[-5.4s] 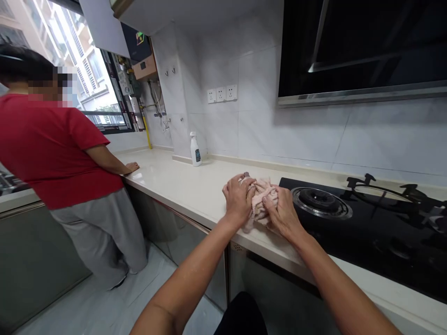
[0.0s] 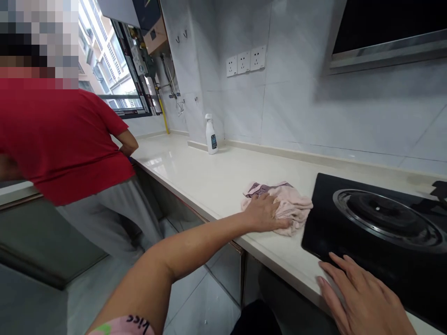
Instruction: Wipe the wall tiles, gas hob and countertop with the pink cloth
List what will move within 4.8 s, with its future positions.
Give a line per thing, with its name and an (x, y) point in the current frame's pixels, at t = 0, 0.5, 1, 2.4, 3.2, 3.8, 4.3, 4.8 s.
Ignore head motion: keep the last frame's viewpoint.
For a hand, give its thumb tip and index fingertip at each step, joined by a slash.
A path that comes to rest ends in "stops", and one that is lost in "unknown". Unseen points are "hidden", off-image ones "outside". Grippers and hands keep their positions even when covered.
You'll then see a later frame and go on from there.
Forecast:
pink cloth with purple lettering: (279, 206) (230, 173) (223, 181) (221, 194) (284, 237) (248, 217) (199, 189) hidden
left hand: (294, 226)/(283, 205) (243, 177)/(233, 173) (240, 186)/(226, 179) (233, 201)/(222, 194) (320, 277)/(304, 244) (256, 233)/(251, 215) (206, 193)/(202, 191) unknown

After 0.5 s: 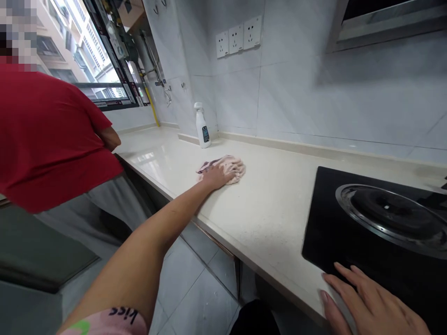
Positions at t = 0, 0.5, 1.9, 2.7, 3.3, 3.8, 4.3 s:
pink cloth with purple lettering: (222, 169) (214, 178) (211, 194) (281, 244) (242, 221) (187, 189) hidden
left hand: (236, 173)/(225, 169) (233, 184)/(218, 176) (225, 201)/(214, 193) (323, 292)/(304, 252) (250, 239)/(245, 218) (194, 193)/(191, 190) unknown

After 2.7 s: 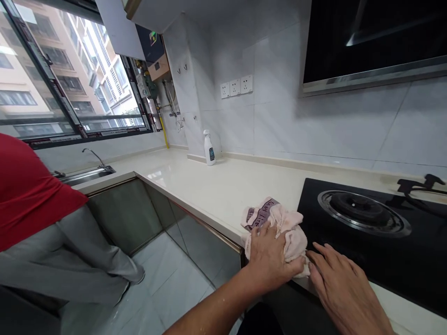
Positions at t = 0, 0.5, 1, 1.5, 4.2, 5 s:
pink cloth with purple lettering: (277, 233) (246, 218) (201, 197) hidden (240, 234) (284, 246)
left hand: (307, 263)/(294, 238) (253, 232)/(248, 217) (207, 199)/(204, 198) unknown
right hand: (321, 272)/(307, 259) (326, 282)/(308, 268) (328, 287)/(308, 269) (329, 281)/(309, 263) (323, 279)/(303, 264) (322, 268)/(319, 241)

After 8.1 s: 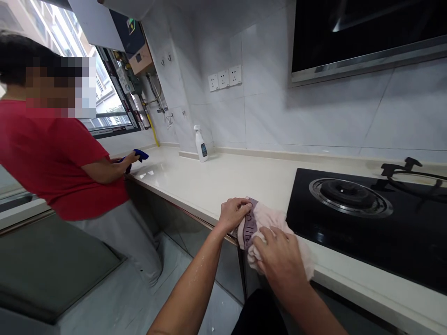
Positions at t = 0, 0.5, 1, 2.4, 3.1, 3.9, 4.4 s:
pink cloth with purple lettering: (272, 240) (320, 244) (385, 250) (280, 168) (215, 175) (274, 165) (219, 180)
left hand: (249, 205)/(250, 204) (249, 206)/(249, 204) (250, 208)/(250, 205) (214, 195)/(215, 188) (215, 195)/(212, 181) (211, 196)/(212, 185) (201, 188)/(199, 179)

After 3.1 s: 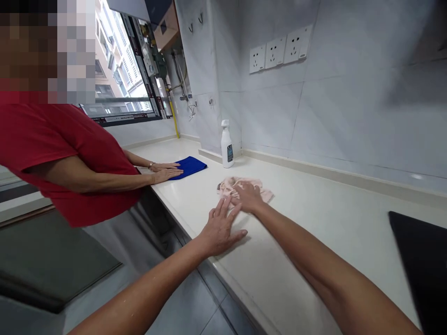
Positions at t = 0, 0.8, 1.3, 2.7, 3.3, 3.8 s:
pink cloth with purple lettering: (244, 191) (336, 189) (250, 201) hidden (345, 231) (293, 300)
left hand: (245, 232)/(241, 205) (241, 237)/(242, 215) (226, 222)/(224, 202) (234, 223)/(236, 224) (234, 221)/(235, 223) (239, 231)/(241, 230)
right hand: (230, 197)/(233, 187) (321, 186)/(331, 182) (236, 207)/(239, 197) unknown

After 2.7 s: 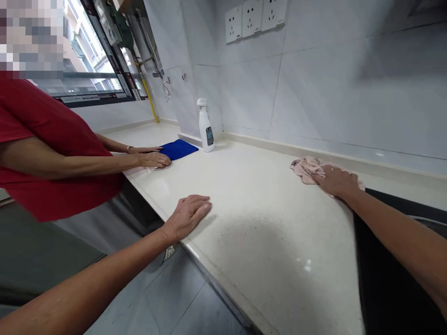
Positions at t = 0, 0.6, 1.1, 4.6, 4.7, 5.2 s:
pink cloth with purple lettering: hidden (311, 205) (258, 268) (253, 293) (240, 281) (167, 213)
left hand: (208, 206)/(213, 207) (209, 204)/(212, 206) (212, 213)/(216, 212) (262, 297)/(241, 269) (246, 280)/(229, 255) (174, 208)/(157, 200)

